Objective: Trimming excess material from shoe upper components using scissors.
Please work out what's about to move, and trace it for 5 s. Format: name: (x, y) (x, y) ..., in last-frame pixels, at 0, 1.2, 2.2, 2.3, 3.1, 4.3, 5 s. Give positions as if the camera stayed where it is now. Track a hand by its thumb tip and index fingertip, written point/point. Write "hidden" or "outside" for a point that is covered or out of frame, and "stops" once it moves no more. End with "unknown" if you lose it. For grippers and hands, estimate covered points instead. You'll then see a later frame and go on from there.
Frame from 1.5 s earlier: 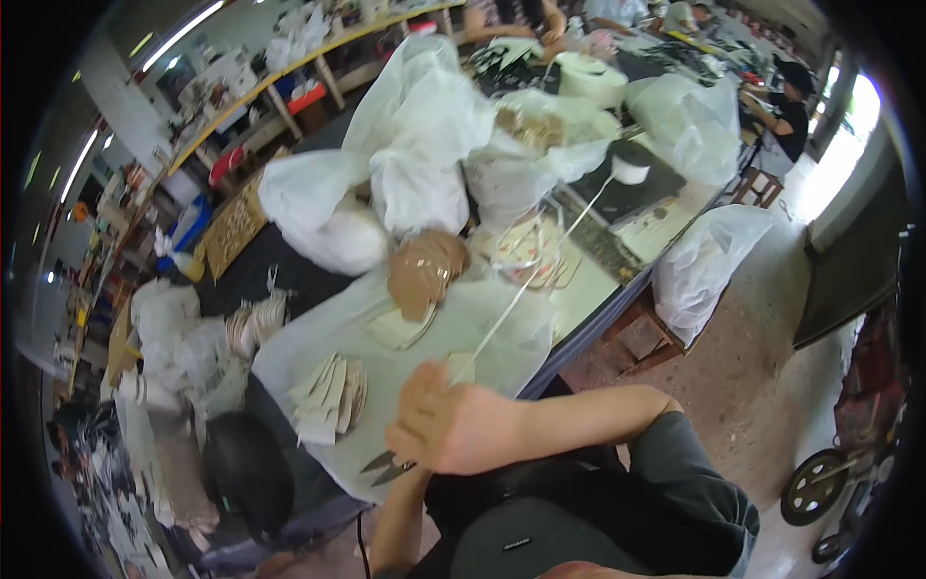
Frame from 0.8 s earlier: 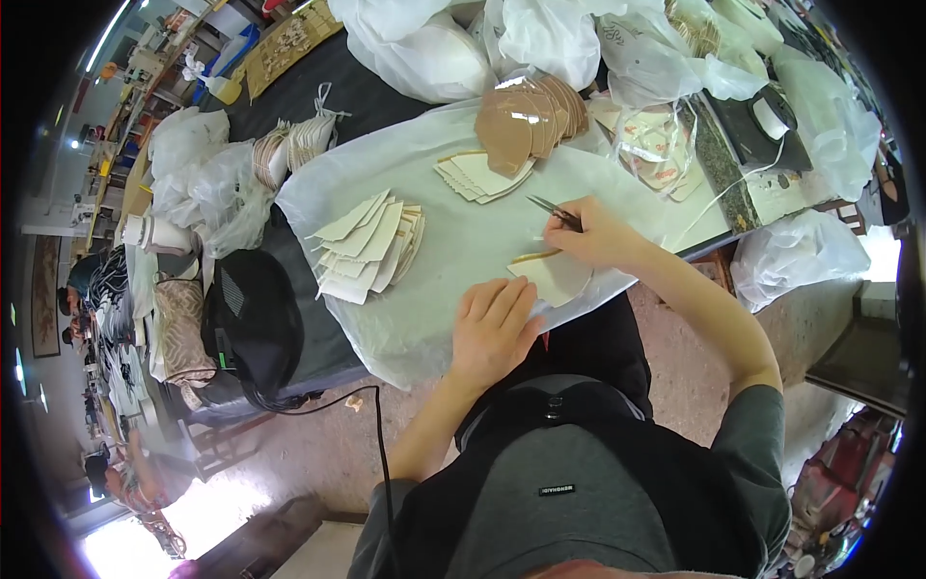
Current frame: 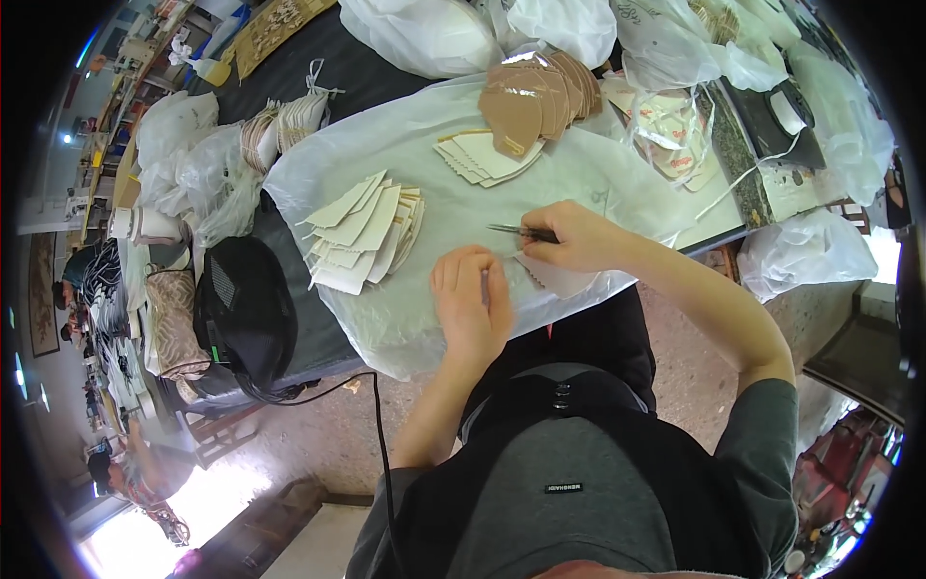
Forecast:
black thread snips: (527, 232) (540, 241) (545, 250) (547, 250) (558, 247) (562, 251) (558, 242)
cream shoe upper piece: (557, 275) (528, 282) stops
left hand: (501, 269)/(496, 268) (511, 289)/(502, 253) (539, 307)/(534, 266) (540, 308)/(534, 266) (535, 303)/(531, 264) (531, 302)/(536, 265) (531, 306)/(555, 262)
right hand: (528, 252)/(530, 245) (542, 260)/(556, 270) (557, 262)/(568, 267) (558, 263)/(570, 267) (570, 261)/(581, 270) (569, 260)/(584, 268) (574, 254)/(585, 249)

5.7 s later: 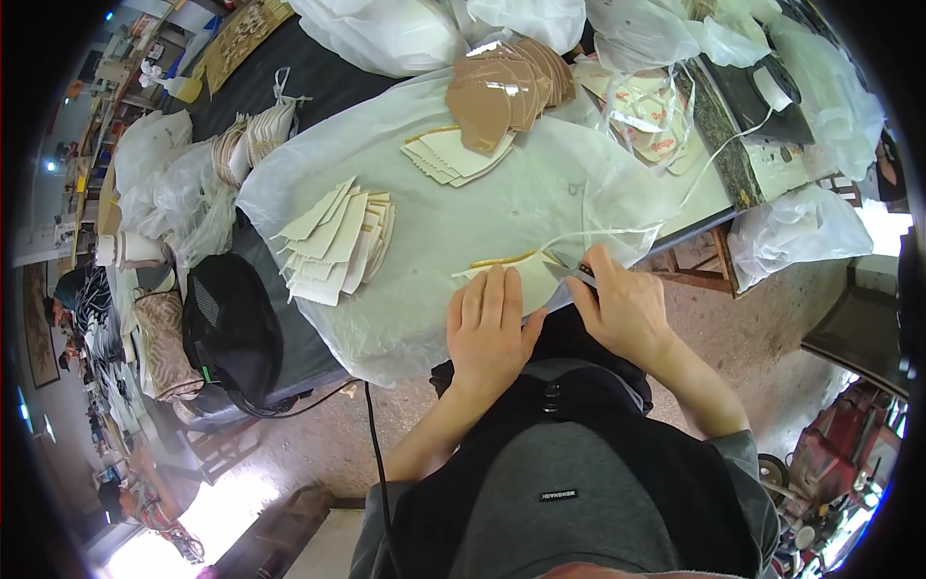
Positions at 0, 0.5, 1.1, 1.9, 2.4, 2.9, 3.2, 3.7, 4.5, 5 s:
black thread snips: (573, 271) (558, 256) (624, 230) (395, 270) (455, 201) (479, 243) stops
cream shoe upper piece: (515, 282) (513, 281) (315, 223) hidden hidden hidden hidden hidden hidden hidden
stack of cream shoe upper pieces: (337, 240) (337, 240) (337, 240) (324, 250) (294, 224) (334, 255) (336, 251) (336, 244) (383, 255) (360, 229)
left hand: (536, 308)/(510, 269) (533, 309)/(512, 271) (315, 270)/(303, 234) (318, 219)/(308, 212) (257, 198)/(259, 199) (351, 271)/(322, 211) (339, 269)/(307, 201) (358, 261)/(328, 207) (411, 273)/(354, 206) (394, 262)/(303, 196)
right hand: (573, 281)/(594, 267) (555, 265)/(580, 259) (628, 232)/(617, 200) (389, 238)/(381, 259) (444, 193)/(447, 182) (340, 262)/(378, 184) (342, 245)/(383, 175) (341, 247)/(362, 168) (394, 280)/(383, 161) (380, 239)/(384, 150)

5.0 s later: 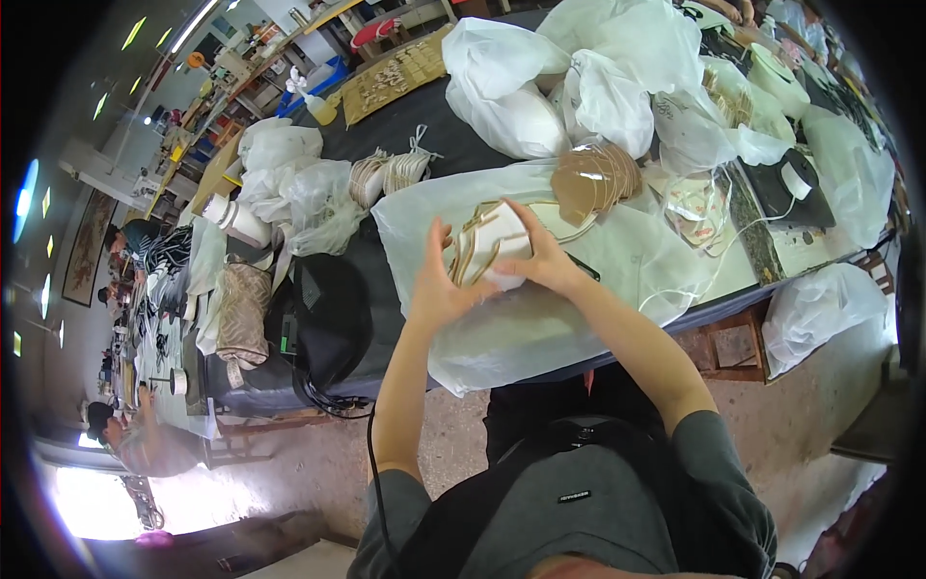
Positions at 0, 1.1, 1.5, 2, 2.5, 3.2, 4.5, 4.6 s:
stack of cream shoe upper pieces: (488, 246) (498, 269) (493, 252) (493, 244) stops
left hand: (495, 289)/(435, 221) (523, 315)/(464, 248) (527, 293)/(478, 241) (523, 285)/(504, 263) (520, 306)/(510, 290) (514, 287)/(507, 270) (488, 280)/(473, 260) (497, 276)/(468, 246)
right hand: (494, 263)/(503, 205) (508, 268)/(494, 218) (487, 255)/(496, 200) (522, 216)/(510, 203) (503, 242)/(507, 206) (511, 227)/(506, 202) stops

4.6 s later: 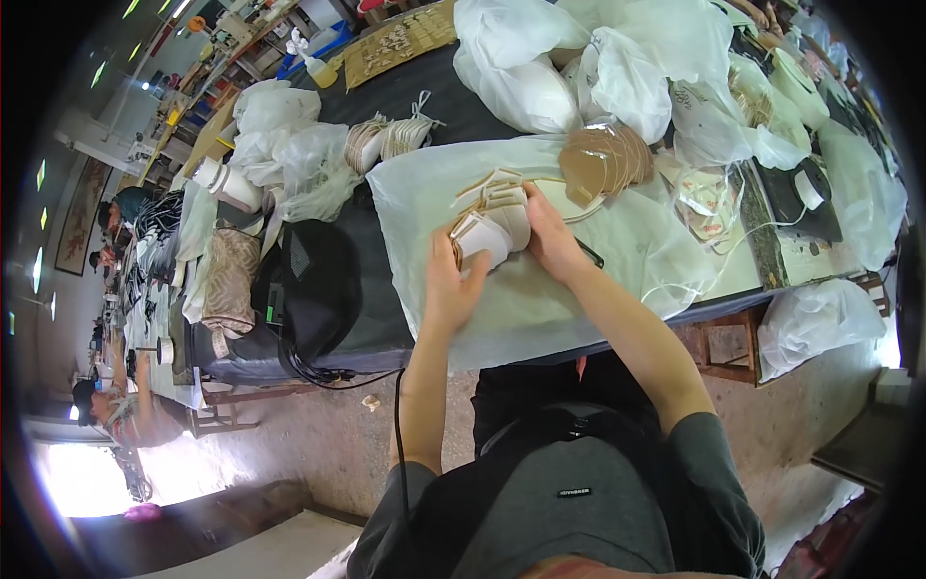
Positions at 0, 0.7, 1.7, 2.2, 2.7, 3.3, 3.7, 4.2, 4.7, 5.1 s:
stack of cream shoe upper pieces: (491, 224) (497, 250) (524, 241) (523, 236) (549, 226) (546, 218) (548, 229) (533, 219) (502, 238) (492, 216)
cream shoe upper piece: hidden hidden (496, 244) (496, 235) (507, 224) (469, 194) hidden hidden hidden hidden
left hand: (493, 258)/(465, 224) (525, 277)/(473, 219) (502, 237)/(497, 217) (496, 228)/(500, 214) (496, 214)/(497, 199) (455, 213)/(457, 210) (533, 231)/(543, 210) (539, 243)/(520, 204) (522, 281)/(489, 205) (516, 252)/(499, 205)
right hand: (518, 203)/(509, 181) (500, 220)/(486, 186) (524, 220)/(514, 195) (518, 246)/(527, 178) (540, 215)/(537, 183) (558, 200)/(533, 186) (542, 215)/(524, 199) (529, 215)/(549, 170) (492, 285)/(499, 184) (507, 250)/(522, 164)

